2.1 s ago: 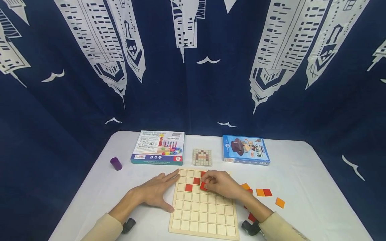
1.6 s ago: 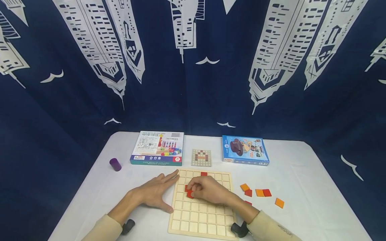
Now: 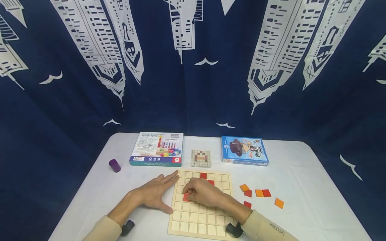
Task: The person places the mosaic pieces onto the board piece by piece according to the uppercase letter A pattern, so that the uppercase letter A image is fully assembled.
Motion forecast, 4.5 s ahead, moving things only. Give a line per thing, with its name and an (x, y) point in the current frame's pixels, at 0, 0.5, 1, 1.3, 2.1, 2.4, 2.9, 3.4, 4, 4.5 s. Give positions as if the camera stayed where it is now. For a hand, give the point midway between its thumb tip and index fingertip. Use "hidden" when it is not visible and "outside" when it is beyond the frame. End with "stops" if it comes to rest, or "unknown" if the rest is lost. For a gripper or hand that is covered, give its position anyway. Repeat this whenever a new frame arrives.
right hand: (189, 196) (189, 197) (191, 195) (205, 192) (258, 186) (269, 191) (272, 197) (271, 196) (272, 194) (269, 190)

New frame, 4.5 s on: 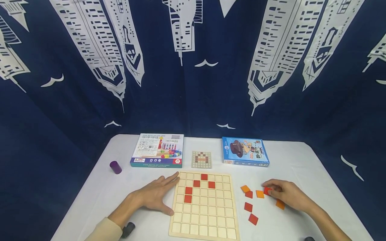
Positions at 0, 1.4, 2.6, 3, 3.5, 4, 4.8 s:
red square tile: (268, 191) (222, 186) (187, 208) stops
right hand: (270, 191) (224, 184) (189, 208) (188, 208) (187, 208) (187, 208) (213, 197)

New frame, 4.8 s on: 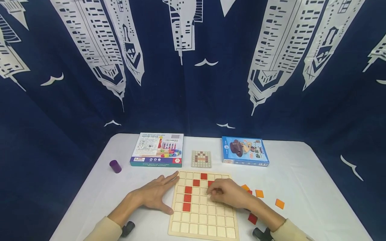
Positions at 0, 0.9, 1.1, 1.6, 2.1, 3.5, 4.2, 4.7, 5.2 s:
red square tile: (250, 192) (247, 193) (247, 193) (248, 193) (248, 192) (221, 191) stops
right hand: (213, 197) (249, 193) (249, 193) (250, 194) (250, 193) (225, 190) (223, 191) stops

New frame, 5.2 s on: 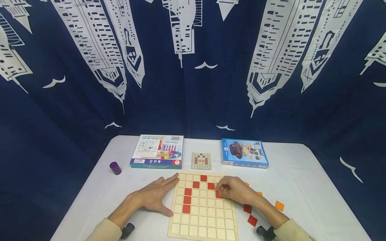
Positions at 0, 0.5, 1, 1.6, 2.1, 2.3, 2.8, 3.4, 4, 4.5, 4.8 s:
red square tile: (247, 209) (247, 209) (247, 209) (247, 208) (248, 207) (249, 206) (249, 207) (232, 201) (221, 200) (219, 203) (220, 203)
right hand: (221, 192) (222, 192) (242, 197) (249, 209) (251, 208) (252, 209) (252, 207) (235, 200) (224, 198) (224, 202) (223, 202)

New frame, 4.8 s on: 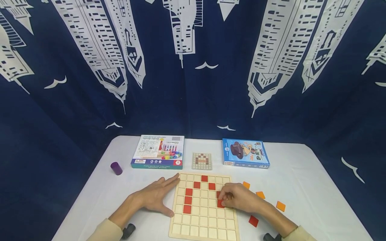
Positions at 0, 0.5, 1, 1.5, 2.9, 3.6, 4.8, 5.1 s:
red square tile: (253, 221) (253, 221) (253, 221) (253, 221) (251, 212) (236, 205) (221, 213) (221, 213)
right hand: (224, 203) (224, 202) (224, 202) (233, 203) (254, 214) (241, 205) (225, 212) (225, 212)

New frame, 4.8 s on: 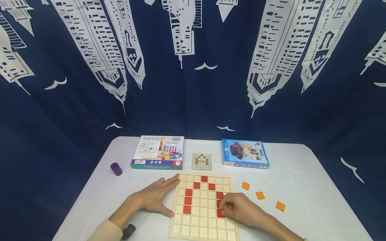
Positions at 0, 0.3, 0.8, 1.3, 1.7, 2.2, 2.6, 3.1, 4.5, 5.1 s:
orange square tile: (245, 185) (245, 185) (245, 185) (245, 185) (245, 185) (245, 185) (244, 183) (230, 182) (195, 202) (195, 202)
right hand: (225, 212) (224, 212) (225, 213) (243, 190) (249, 185) (248, 186) (247, 183) (233, 181) (198, 199) (198, 200)

